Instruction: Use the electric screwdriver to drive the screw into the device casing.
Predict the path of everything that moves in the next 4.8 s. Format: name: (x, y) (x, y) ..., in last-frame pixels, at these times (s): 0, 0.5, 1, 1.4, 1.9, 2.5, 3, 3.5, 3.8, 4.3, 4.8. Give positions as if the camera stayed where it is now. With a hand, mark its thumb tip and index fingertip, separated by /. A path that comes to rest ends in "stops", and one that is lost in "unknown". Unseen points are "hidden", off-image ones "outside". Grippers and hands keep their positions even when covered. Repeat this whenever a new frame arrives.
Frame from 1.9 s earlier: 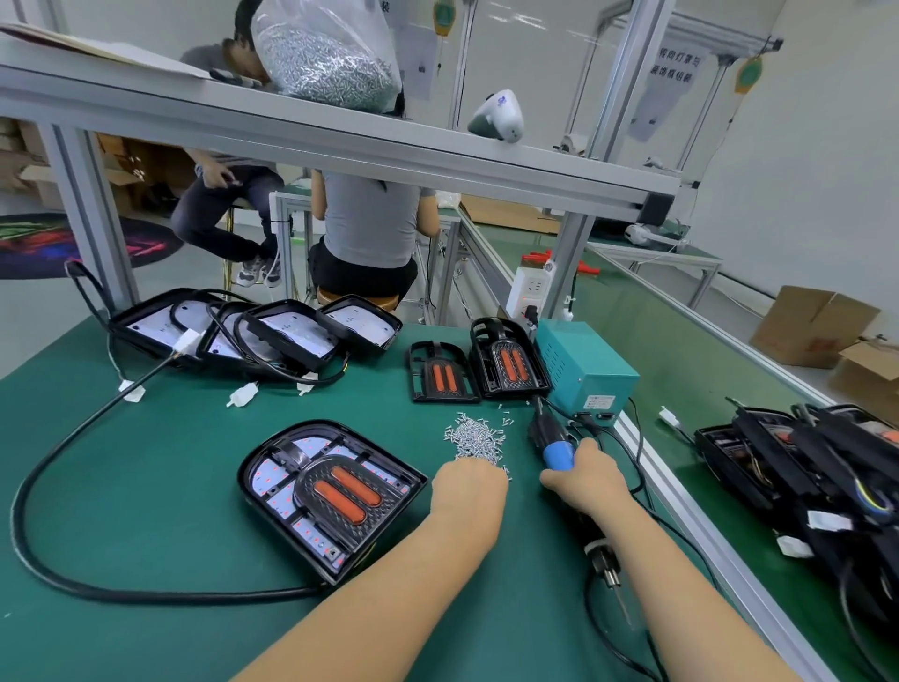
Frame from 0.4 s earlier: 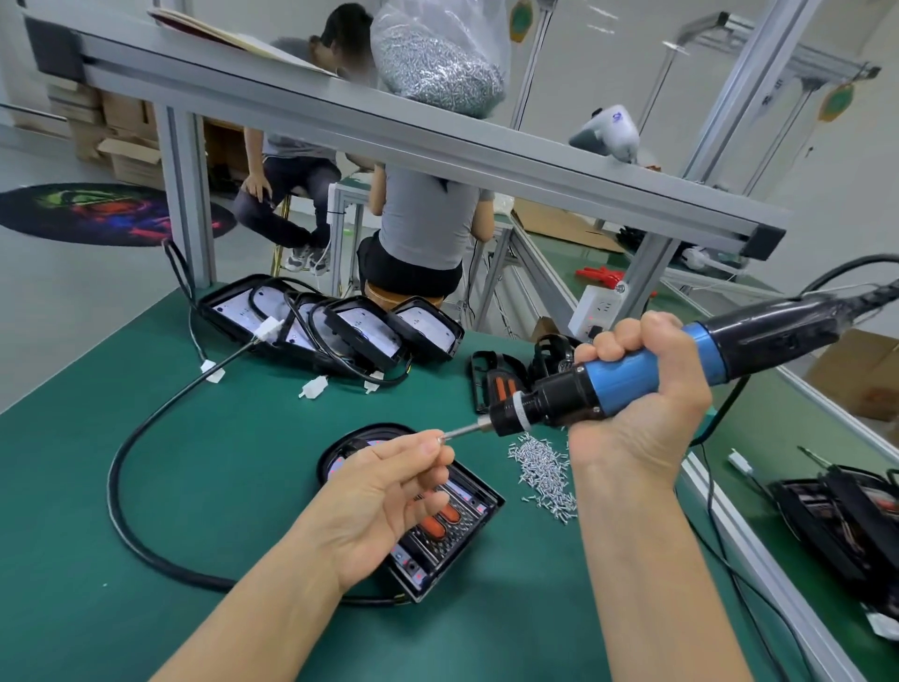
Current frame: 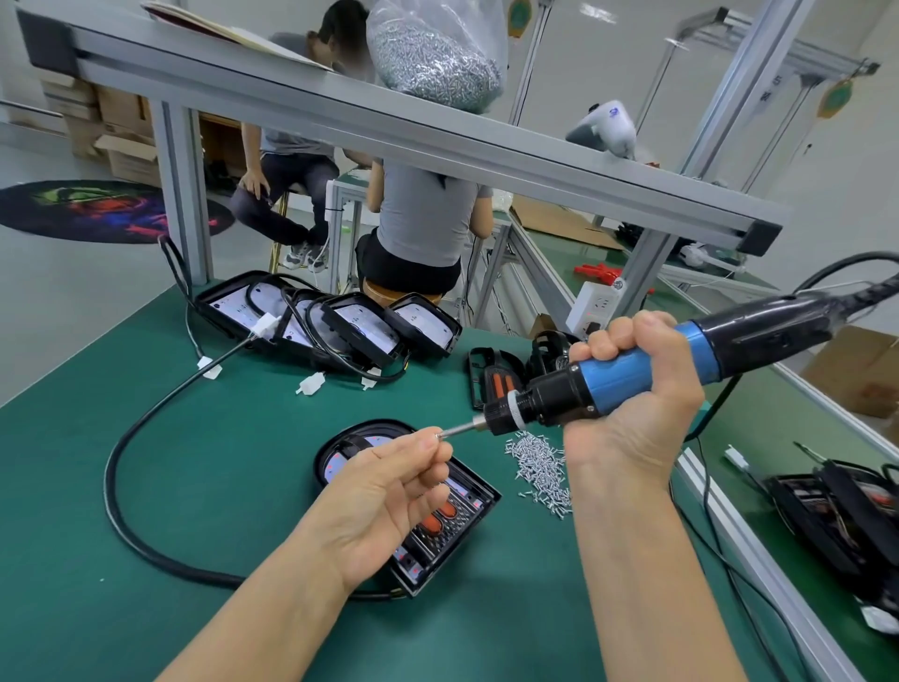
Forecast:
blue and black electric screwdriver: (646, 368) (639, 377) (558, 373) (518, 361) (500, 364) (484, 354) (480, 363) (471, 366) (528, 373) (653, 427) (736, 481)
small silver screw: (440, 435) (437, 432) (409, 442) (395, 439) (390, 443) (380, 442) (383, 441) hidden hidden hidden hidden
left hand: (440, 444)/(452, 441) (436, 446)/(445, 433) (404, 452)/(354, 459) (401, 453)/(362, 429) (402, 454)/(364, 426) (392, 456)/(354, 433) (395, 452)/(356, 429) (399, 458)/(365, 434) (394, 457)/(360, 431) (384, 451)/(350, 432) (460, 418)/(465, 404)
right hand: (622, 319)/(645, 327) (609, 334)/(636, 338) (529, 339)/(560, 336) (490, 332)/(518, 328) (474, 335)/(493, 330) (451, 334)/(465, 314) (448, 342)/(462, 335) (437, 352)/(446, 325) (500, 342)/(525, 327) (627, 388)/(658, 378) (708, 435)/(746, 426)

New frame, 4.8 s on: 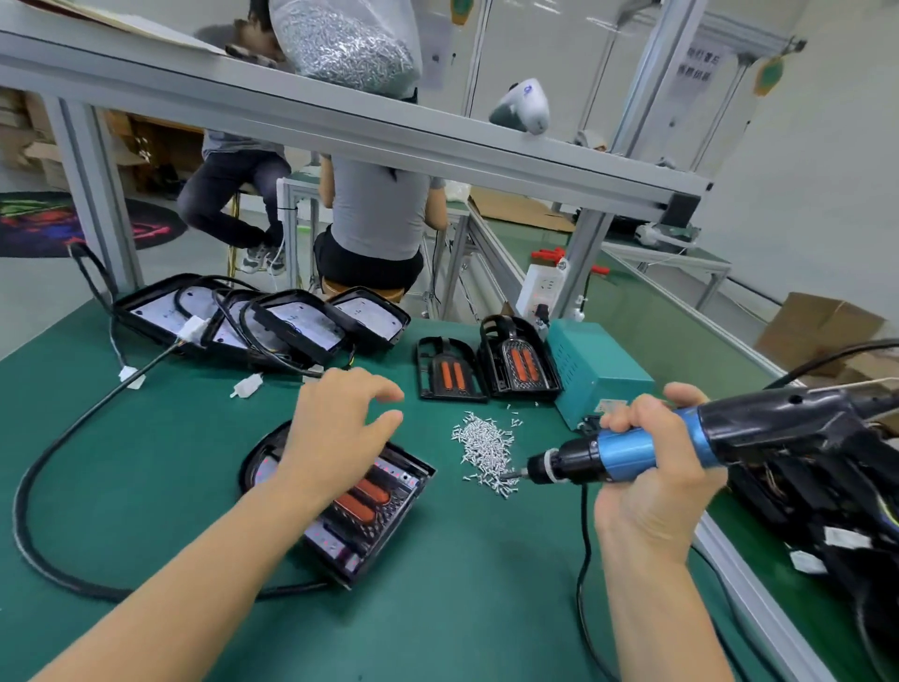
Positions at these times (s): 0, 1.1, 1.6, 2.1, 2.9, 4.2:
blue and black electric screwdriver: (656, 446) (693, 468) (699, 435) (600, 401) (520, 411) (633, 448)
black casing with orange reflector insert and cable: (339, 498) (339, 498) (339, 498) (339, 498) (335, 486) (338, 478)
small silver screw: hidden hidden (470, 440) (407, 438) hidden hidden
left hand: (398, 407)/(404, 392) (473, 459)/(480, 470) (466, 437)/(471, 440) (403, 440)/(410, 435) (390, 447)/(393, 461) (462, 445)/(470, 457)
right hand: (630, 404)/(664, 392) (668, 426)/(705, 416) (673, 393)/(711, 382) (575, 357)/(610, 344) (496, 374)/(517, 364) (611, 404)/(643, 391)

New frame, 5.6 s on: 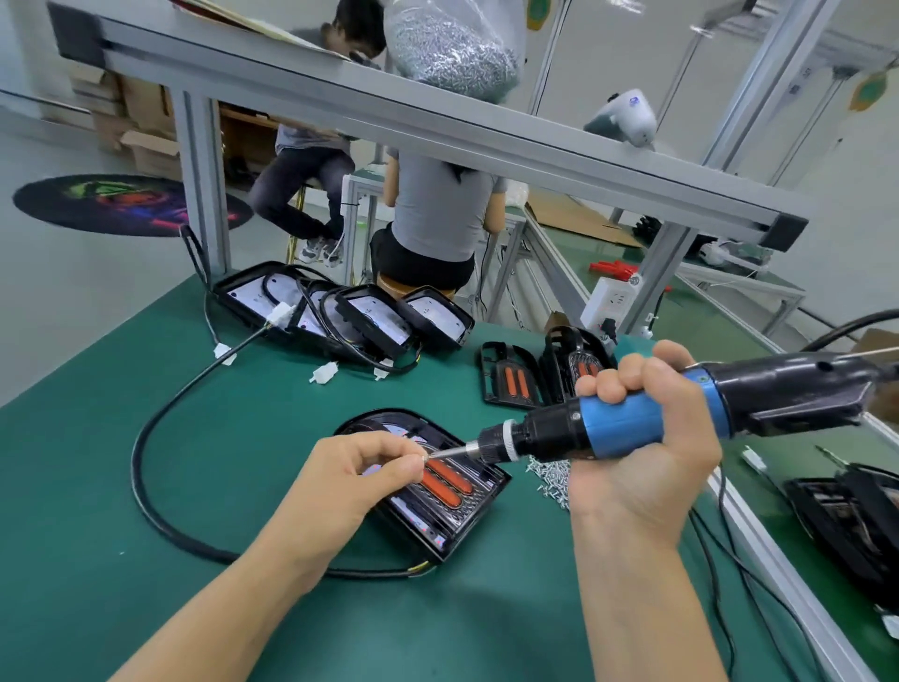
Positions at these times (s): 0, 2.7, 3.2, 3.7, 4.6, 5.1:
blue and black electric screwdriver: (653, 416) hidden hidden (753, 491) (641, 474) (588, 477)
small silver screw: hidden hidden hidden hidden (432, 505) (423, 534)

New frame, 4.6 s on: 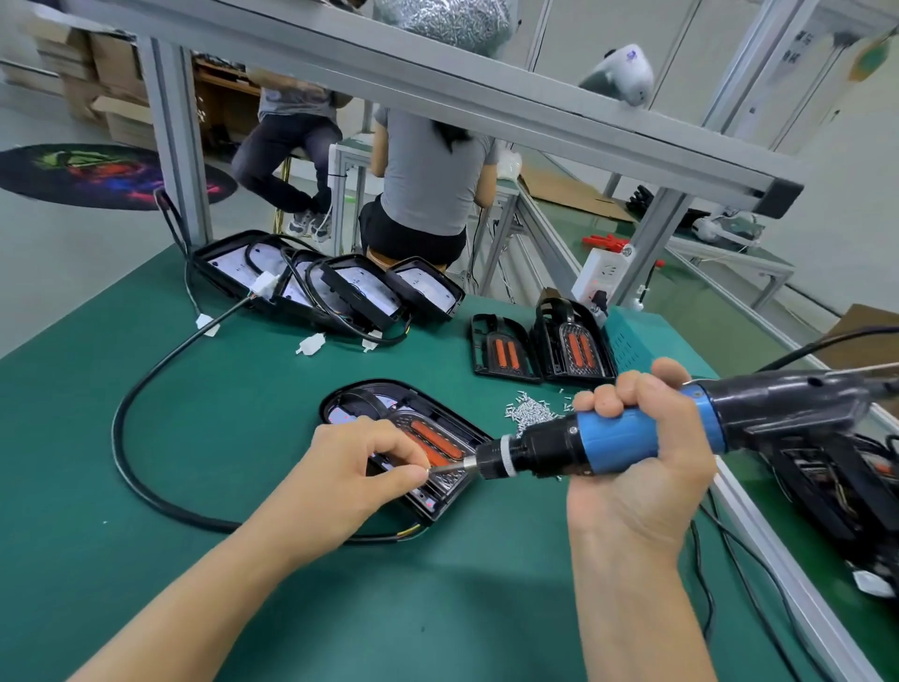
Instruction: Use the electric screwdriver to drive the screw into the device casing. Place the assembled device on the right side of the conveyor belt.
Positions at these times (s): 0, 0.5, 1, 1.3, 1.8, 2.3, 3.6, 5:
blue and black electric screwdriver: (649, 429) (597, 433) (565, 427) (618, 427) (700, 473) (676, 484) (668, 484) (668, 484)
black casing with orange reflector insert and cable: (407, 444) (408, 448) (405, 447) (406, 448) (381, 435) (381, 435) (381, 435) (408, 456)
small silver screw: (431, 471) (423, 497) hidden hidden hidden hidden hidden hidden
left hand: (428, 469)/(432, 481) (395, 458)/(394, 474) (400, 453)/(399, 467) (399, 446)/(403, 462) (506, 412)/(503, 426) (506, 433)/(524, 445) (506, 438)/(515, 400) (245, 364)/(228, 332)
right hand: (622, 384)/(652, 366) (568, 392)/(594, 383) (534, 393)/(550, 397) (594, 373)/(632, 355) (692, 405)/(701, 430) (639, 439)/(680, 452) (547, 403)/(570, 389) (412, 465)/(436, 448)

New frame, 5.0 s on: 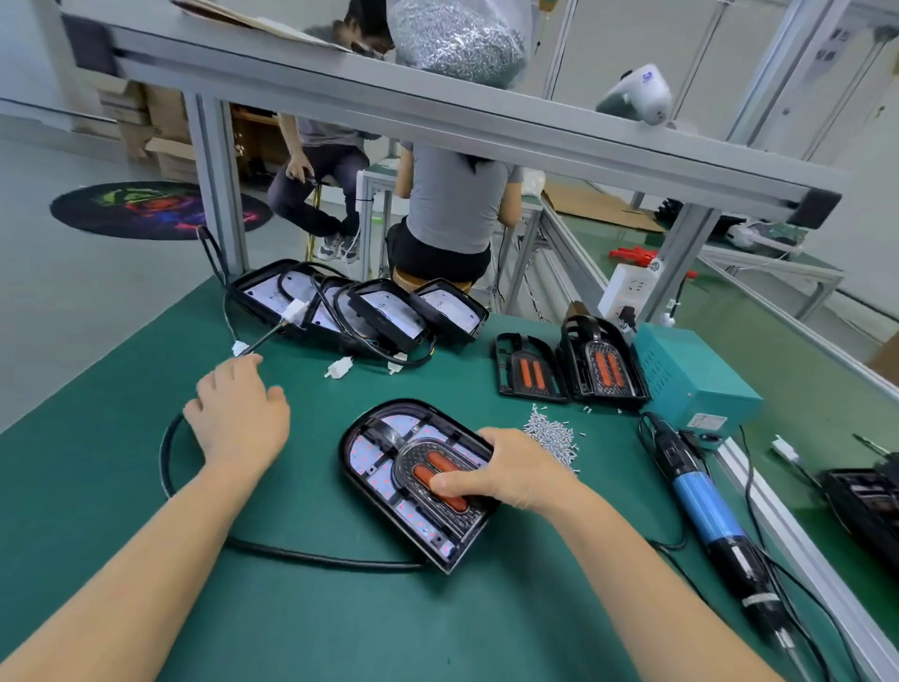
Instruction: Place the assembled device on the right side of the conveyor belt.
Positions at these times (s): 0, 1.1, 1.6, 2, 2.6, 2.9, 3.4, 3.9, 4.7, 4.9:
black casing with orange reflector insert and cable: (424, 478) (411, 476) (411, 474) (419, 463) (398, 477) (422, 456) (583, 405) (838, 430) (815, 462) (816, 480)
left hand: (265, 389)/(249, 358) (269, 345)/(284, 322) (336, 355)/(371, 340) (310, 418)/(258, 387) (394, 476)/(367, 441) (395, 461)/(389, 409) (551, 400)/(566, 356) (812, 418)/(833, 393) (829, 520)/(823, 469) (834, 546)/(840, 501)
right hand: (428, 488)/(452, 470) (453, 410)/(492, 361) (407, 445)/(415, 394) (448, 425)/(448, 425) (451, 457)/(440, 456) (473, 460)/(476, 418) (647, 443)/(707, 389) outside outside outside

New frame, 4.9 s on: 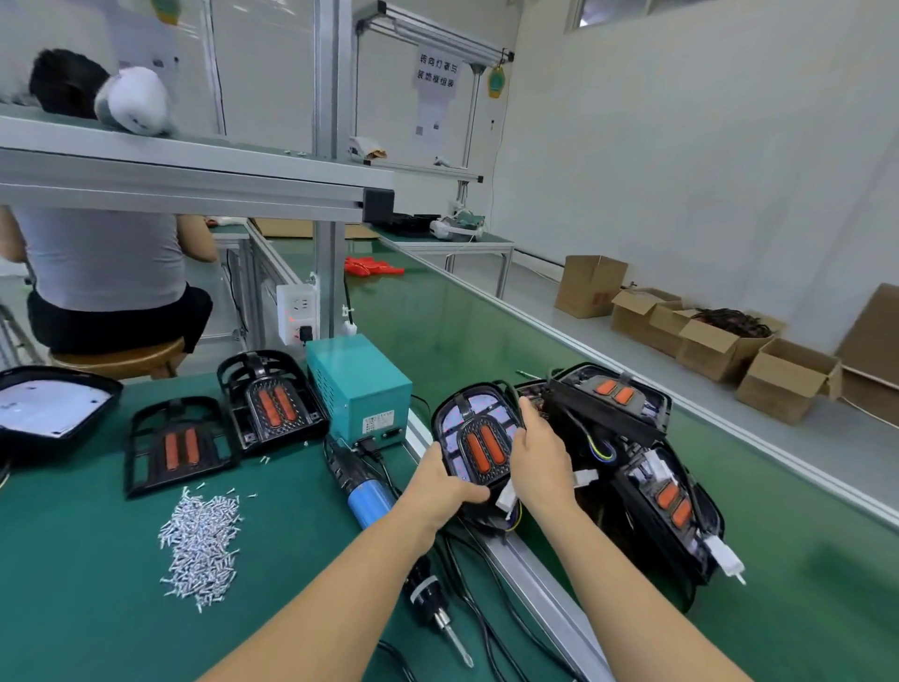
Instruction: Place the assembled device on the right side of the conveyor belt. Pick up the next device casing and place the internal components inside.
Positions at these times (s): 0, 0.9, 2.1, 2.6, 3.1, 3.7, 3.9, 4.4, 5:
black casing with white LED panel and cable: (45, 405) (45, 405) (45, 405) (45, 405) (45, 405) (38, 409) (33, 386) (58, 482) outside
left hand: (486, 499)/(480, 457) (499, 499)/(444, 441) (149, 561)/(180, 477) outside outside (26, 440)/(64, 428) (28, 435)/(58, 422) outside/(19, 600) outside
right hand: (522, 427)/(525, 393) (507, 431)/(510, 394) (239, 514)/(255, 461) (10, 656)/(50, 574) outside outside/(21, 602) (31, 569)/(58, 513) (73, 506)/(72, 488) outside

